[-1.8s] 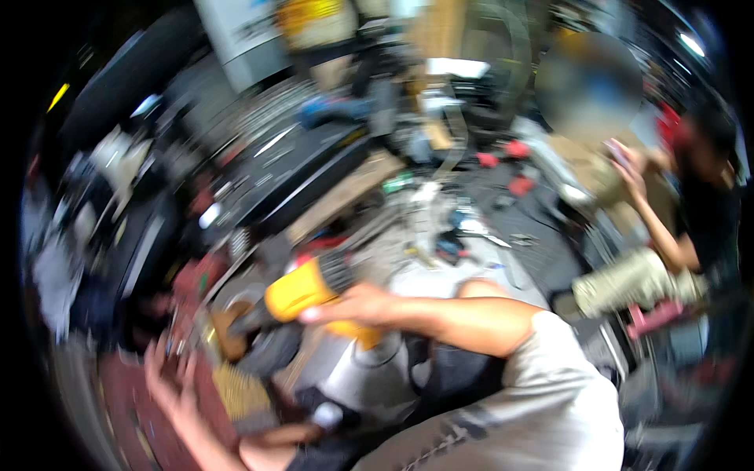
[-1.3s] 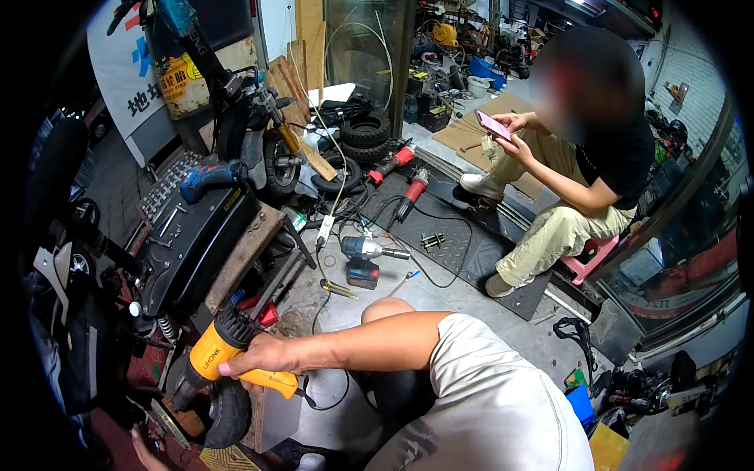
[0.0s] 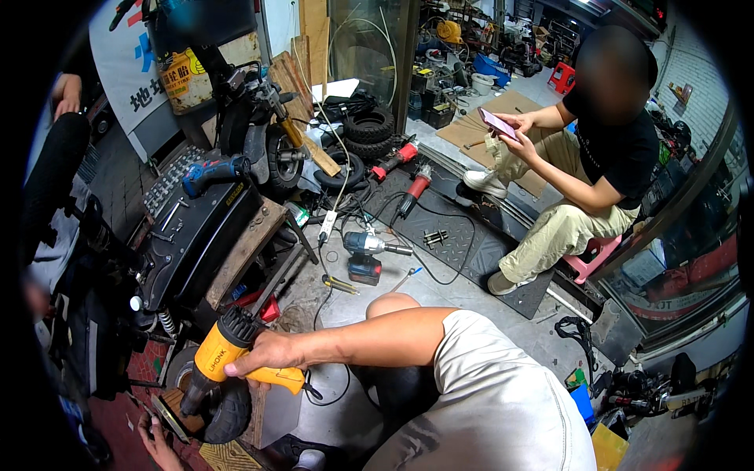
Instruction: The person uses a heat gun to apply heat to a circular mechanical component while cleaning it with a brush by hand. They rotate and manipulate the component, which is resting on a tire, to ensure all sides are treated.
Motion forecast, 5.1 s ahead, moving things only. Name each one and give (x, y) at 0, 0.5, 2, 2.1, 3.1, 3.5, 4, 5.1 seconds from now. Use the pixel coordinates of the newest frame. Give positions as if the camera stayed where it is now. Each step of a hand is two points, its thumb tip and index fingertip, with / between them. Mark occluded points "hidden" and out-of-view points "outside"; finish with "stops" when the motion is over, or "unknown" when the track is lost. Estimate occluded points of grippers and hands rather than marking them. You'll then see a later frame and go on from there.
yellow heat gun: (218, 354) (233, 346) (213, 349) (220, 355) (191, 353) (203, 339) (205, 335) (211, 327)
left hand: (153, 419)/(151, 415) (153, 425)/(143, 419) (158, 423)/(125, 419) (159, 421)/(122, 416) (197, 454)/(144, 399) (202, 450)/(156, 393) (200, 453)/(156, 395) (196, 445)/(156, 394)
right hand: (229, 371)/(223, 370) (246, 356)/(250, 360) (228, 376)/(230, 369) (238, 378)/(237, 372) (197, 380)/(184, 354) (209, 364)/(203, 346) (209, 351)/(209, 339) (219, 342)/(225, 340)

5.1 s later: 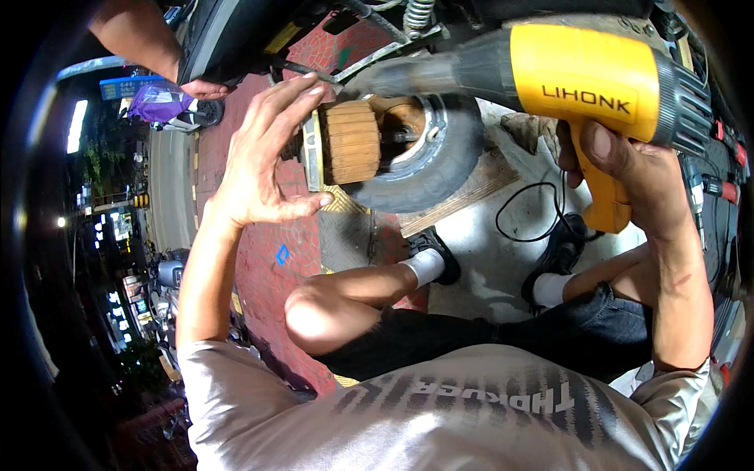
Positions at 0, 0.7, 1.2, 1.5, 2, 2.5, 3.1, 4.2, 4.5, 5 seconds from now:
yellow heat gun: (571, 78) (583, 95) (558, 98) (552, 132) (534, 130) (506, 129) (519, 123) (513, 116) (506, 118) (505, 124)
rusty cylindrical motor stator with round cover and axle: (342, 144) (319, 146) (322, 140) (312, 140) (291, 157) (292, 160) (329, 136) (343, 108) (337, 107) (331, 121)
left hand: (331, 195)/(323, 90) (320, 181)/(263, 128) (310, 164)/(262, 129) (268, 141)/(260, 128) (240, 157)/(250, 142) (241, 159)/(247, 147) (277, 143)/(249, 127) (300, 127)/(318, 111) (297, 133)/(306, 120) (300, 148)/(308, 134)
right hand: (587, 124)/(557, 111) (604, 110)/(571, 150) (569, 103)/(538, 137) (557, 149)/(533, 168) (544, 145)/(521, 176) (517, 144)/(496, 170) (515, 145)/(506, 164) (491, 144)/(496, 146) (484, 145)/(491, 150) (484, 152)/(489, 156)

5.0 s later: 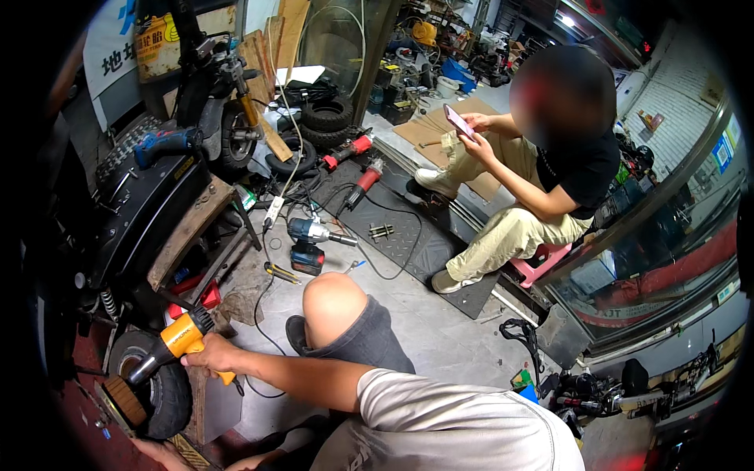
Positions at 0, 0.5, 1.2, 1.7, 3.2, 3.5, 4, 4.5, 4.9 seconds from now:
yellow heat gun: (180, 337) (185, 333) (191, 330) (190, 330) (199, 330) (194, 332) stops
rusty cylindrical motor stator with round cover and axle: (123, 403) (132, 406) (136, 397) (140, 410) (153, 404) (148, 403) (148, 402) (137, 399) (134, 405)
left hand: (121, 429)/(119, 420) (136, 431)/(137, 418) (133, 427)/(140, 412) (140, 437)/(141, 418) (157, 433)/(157, 416) (154, 432)/(152, 421) (154, 432)/(151, 420) (143, 431)/(141, 415) (139, 434)/(138, 416)
right hand: (183, 361)/(191, 361) (188, 360)/(197, 359) (194, 356)/(199, 354) (194, 358)/(199, 356) (202, 354)/(207, 352) (198, 357)/(203, 356) (201, 356)/(205, 356) (198, 352)/(203, 351) (195, 353)/(203, 355)

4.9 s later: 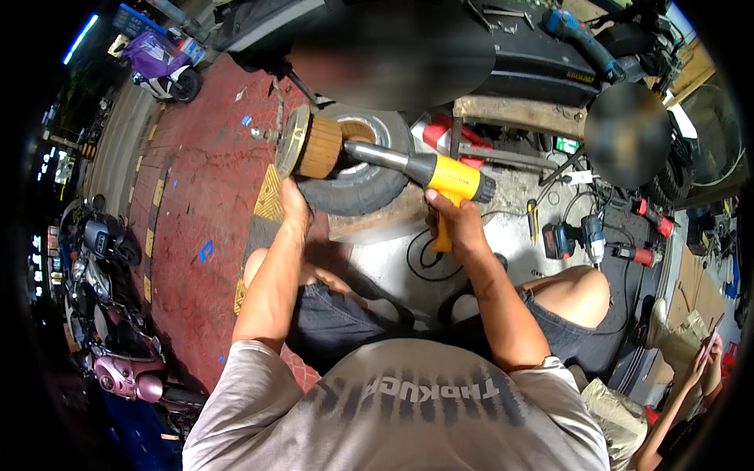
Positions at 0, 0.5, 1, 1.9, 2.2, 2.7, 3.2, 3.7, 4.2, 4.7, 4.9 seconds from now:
rusty cylindrical motor stator with round cover and axle: (311, 145) (325, 147) (339, 147) (343, 150) (340, 150) (336, 151) (334, 150) (331, 147) (316, 144) stops
right hand: (431, 194)/(433, 201) (433, 189)/(437, 196) (431, 188)/(431, 191) (445, 190)/(436, 195) (443, 195)/(435, 195) stops

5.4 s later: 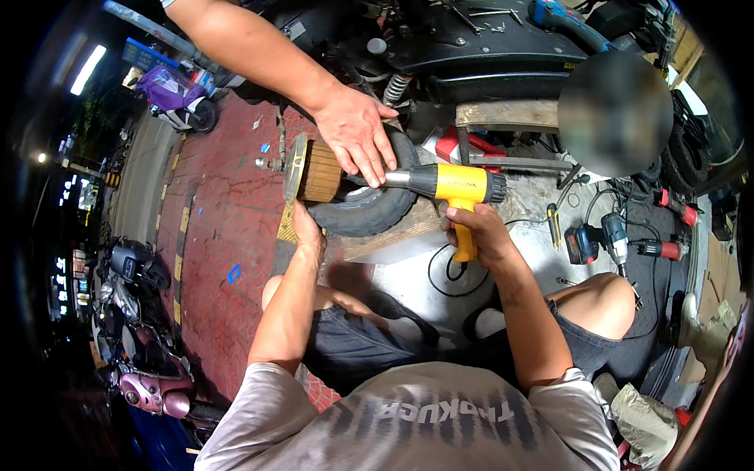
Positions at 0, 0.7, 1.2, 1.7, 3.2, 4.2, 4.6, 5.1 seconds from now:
yellow heat gun: (458, 184) (432, 177) (443, 181) (439, 182) (469, 190) (462, 189) (463, 190) (469, 187)
rusty cylindrical motor stator with round cover and axle: (315, 171) (292, 172) (317, 168) stops
left hand: (291, 192)/(307, 182) (297, 190)/(302, 189) (300, 181)/(313, 178) (302, 185)/(319, 180) (203, 182)/(220, 183) (410, 230)/(385, 241) (413, 224)/(393, 238) (411, 220)/(388, 235)
right hand: (451, 210)/(447, 212) (421, 208)/(418, 205) (434, 208)/(431, 206) (429, 208)/(427, 207) (455, 219)/(454, 220) (449, 215)/(450, 214) (449, 217)/(450, 216) (456, 214)/(455, 213)

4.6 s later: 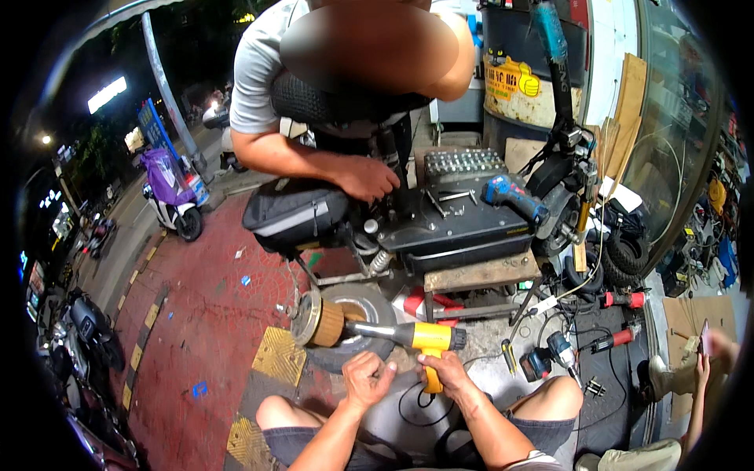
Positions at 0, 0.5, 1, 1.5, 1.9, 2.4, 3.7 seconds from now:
yellow heat gun: (430, 338) (434, 335) (434, 333) (438, 332) (447, 328) (434, 333) (443, 322)
right hand: (420, 358)/(420, 358) (425, 355)/(424, 355) (424, 352)/(424, 352) (427, 350)/(427, 351) (434, 345)/(434, 346) (425, 351)/(425, 352) (431, 345)/(432, 340)

